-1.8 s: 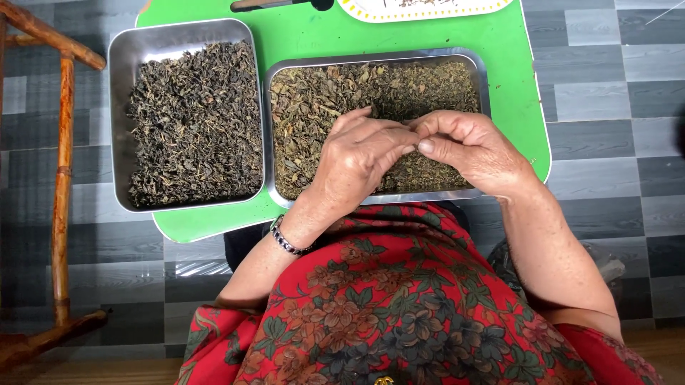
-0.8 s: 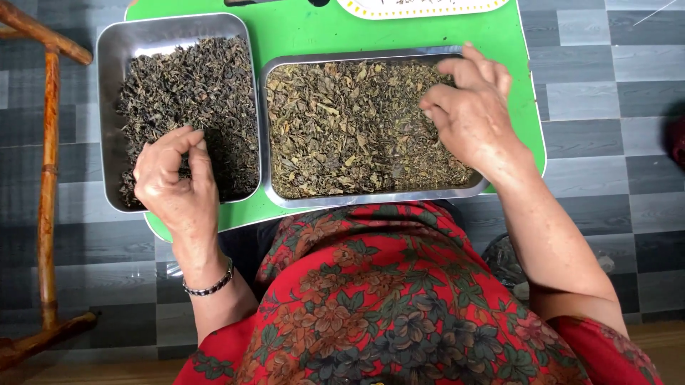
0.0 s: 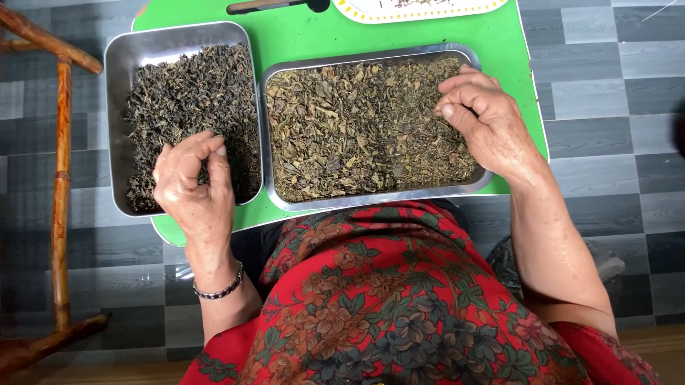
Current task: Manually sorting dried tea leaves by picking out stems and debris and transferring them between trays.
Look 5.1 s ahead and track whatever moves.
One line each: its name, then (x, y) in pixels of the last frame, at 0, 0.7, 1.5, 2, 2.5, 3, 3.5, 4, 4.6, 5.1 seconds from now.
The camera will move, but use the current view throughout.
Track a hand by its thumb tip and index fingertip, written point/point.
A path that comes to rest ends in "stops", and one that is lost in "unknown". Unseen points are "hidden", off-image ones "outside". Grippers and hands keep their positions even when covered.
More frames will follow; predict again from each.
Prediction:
left hand: (219, 145)/(221, 144) (338, 166)/(344, 167) (358, 180)/(373, 184) (357, 181)/(372, 181) (357, 180)/(372, 182) (361, 181)/(373, 184) (359, 182)/(373, 184) (358, 181)/(373, 183) (422, 149)/(421, 128) (422, 144)/(421, 131)
right hand: (441, 108)/(436, 110) (418, 140)/(398, 127) (420, 118)/(420, 117) (426, 132)/(421, 130) (427, 135)/(422, 110) (428, 137)/(424, 141) (422, 140)/(417, 137) (420, 138)/(426, 150) (430, 132)/(426, 130) (426, 132)/(423, 138)

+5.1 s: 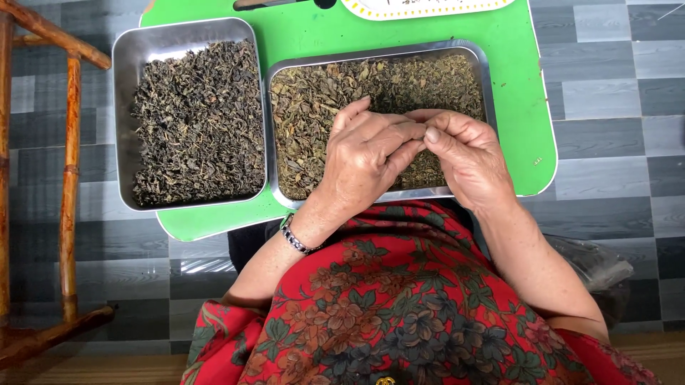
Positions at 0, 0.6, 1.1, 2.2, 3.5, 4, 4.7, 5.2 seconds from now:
small dried tea leaf: (424, 138) (407, 131) (280, 121) hidden hidden hidden hidden hidden
left hand: (424, 143)/(423, 129) (407, 139)/(403, 139) (277, 120)/(270, 130) (329, 168)/(325, 168) (346, 172)/(345, 172) stops
right hand: (429, 131)/(425, 136) (415, 127)/(416, 117) (386, 151)/(378, 141) (423, 128)/(422, 126) (445, 123)/(442, 115) (431, 127)/(436, 117) (447, 142)/(442, 140) (433, 149)/(433, 146)

